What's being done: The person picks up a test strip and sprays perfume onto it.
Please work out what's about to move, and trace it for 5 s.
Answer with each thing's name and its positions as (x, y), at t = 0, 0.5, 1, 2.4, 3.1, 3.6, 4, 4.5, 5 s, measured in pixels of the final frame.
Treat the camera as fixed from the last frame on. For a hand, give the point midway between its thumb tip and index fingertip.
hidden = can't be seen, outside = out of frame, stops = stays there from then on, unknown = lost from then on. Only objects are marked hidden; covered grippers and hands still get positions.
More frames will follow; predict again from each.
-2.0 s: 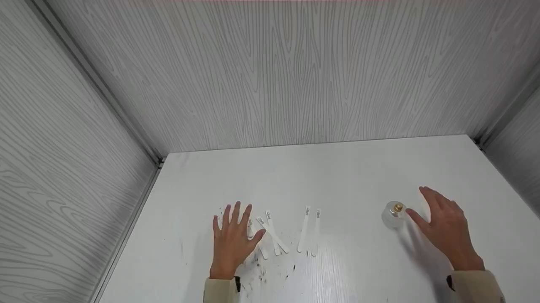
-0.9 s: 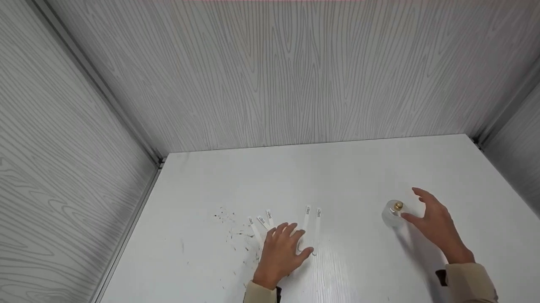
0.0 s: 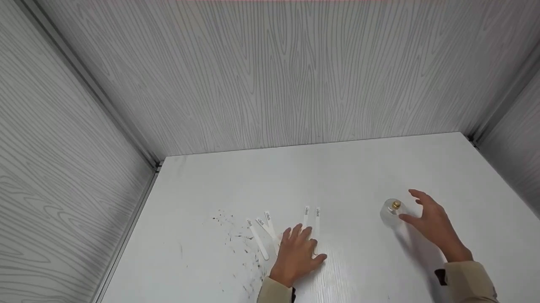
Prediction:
white paper test strip: (316, 231) (321, 227) (321, 227) (332, 229) (333, 216) (327, 208) stops
left hand: (315, 247) (320, 222) (317, 222) (319, 230) (326, 219) (320, 215) stops
right hand: (402, 199) (401, 199) (401, 199) (397, 201) (393, 201) (387, 200) (384, 202) stops

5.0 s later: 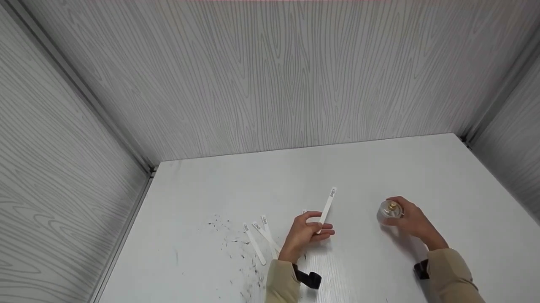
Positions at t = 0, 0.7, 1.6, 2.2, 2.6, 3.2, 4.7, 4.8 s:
white paper test strip: (327, 210) (327, 212) (331, 203) (333, 200) (336, 199) (338, 199) (331, 204) (331, 203)
glass perfume bottle with gold nozzle: (390, 212) (401, 201) (401, 202) (394, 201) (390, 200) (383, 197) (392, 201) (392, 201)
left hand: (319, 215) (319, 215) (324, 212) (329, 208) (331, 208) (331, 211) (327, 210) (327, 209)
right hand: (381, 207) (393, 187) (386, 187) (381, 189) (376, 187) (370, 186) (381, 190) (382, 190)

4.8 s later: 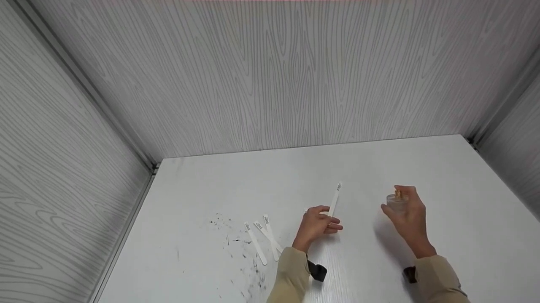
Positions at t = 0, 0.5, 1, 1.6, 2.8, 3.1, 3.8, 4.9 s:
white paper test strip: (334, 205) (333, 205) (334, 205) (332, 205) (350, 194) (353, 190) (359, 181) (365, 187)
glass perfume bottle with gold nozzle: (397, 204) (402, 200) (400, 201) (401, 198) (409, 199) (411, 199) (415, 201) (417, 204)
left hand: (330, 210) (326, 209) (327, 210) (327, 211) (341, 203) (344, 201) (348, 192) (347, 198)
right hand: (386, 192) (390, 188) (391, 189) (393, 188) (401, 188) (402, 188) (406, 190) (407, 193)

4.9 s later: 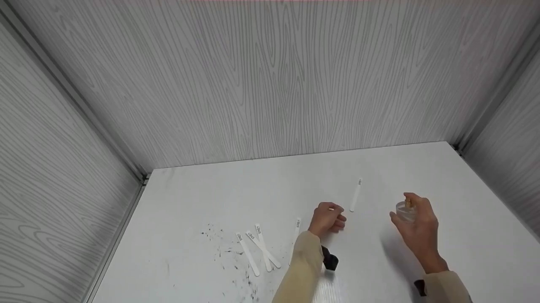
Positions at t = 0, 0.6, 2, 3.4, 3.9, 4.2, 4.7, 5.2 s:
white paper test strip: (297, 231) (297, 231) (297, 231) (297, 231) (292, 245) (292, 243) (299, 244) (300, 226)
left hand: (338, 206) (323, 211) (285, 225) (287, 245) (287, 247) (286, 247) (284, 246) (293, 225)

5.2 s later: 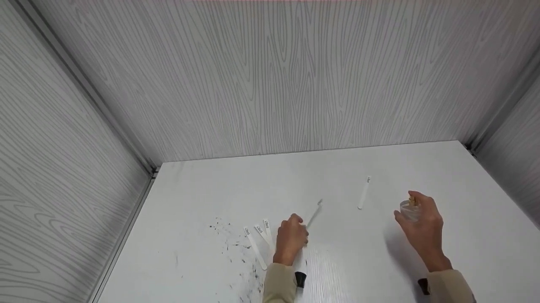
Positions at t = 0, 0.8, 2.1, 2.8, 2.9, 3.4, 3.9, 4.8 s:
white paper test strip: (311, 221) (332, 205) (350, 203) stops
left hand: (300, 221) (324, 211) (341, 210) stops

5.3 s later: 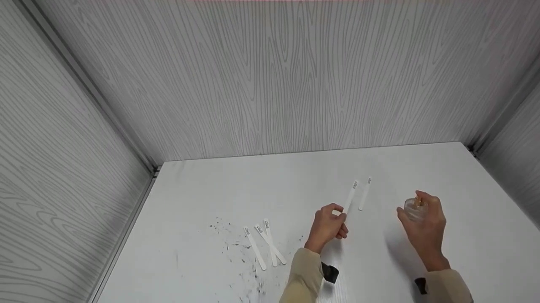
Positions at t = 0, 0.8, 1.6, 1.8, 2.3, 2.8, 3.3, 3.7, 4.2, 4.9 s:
white paper test strip: (349, 201) (349, 192) (349, 188) stops
glass perfume bottle with gold nozzle: (414, 209) (419, 209) (424, 211) (425, 211) (423, 212) (422, 212) (417, 209) (416, 209) stops
left hand: (343, 209) (344, 202) (345, 201) (345, 200) (344, 200) (338, 202) (325, 205) (315, 210) (299, 217) (281, 232)

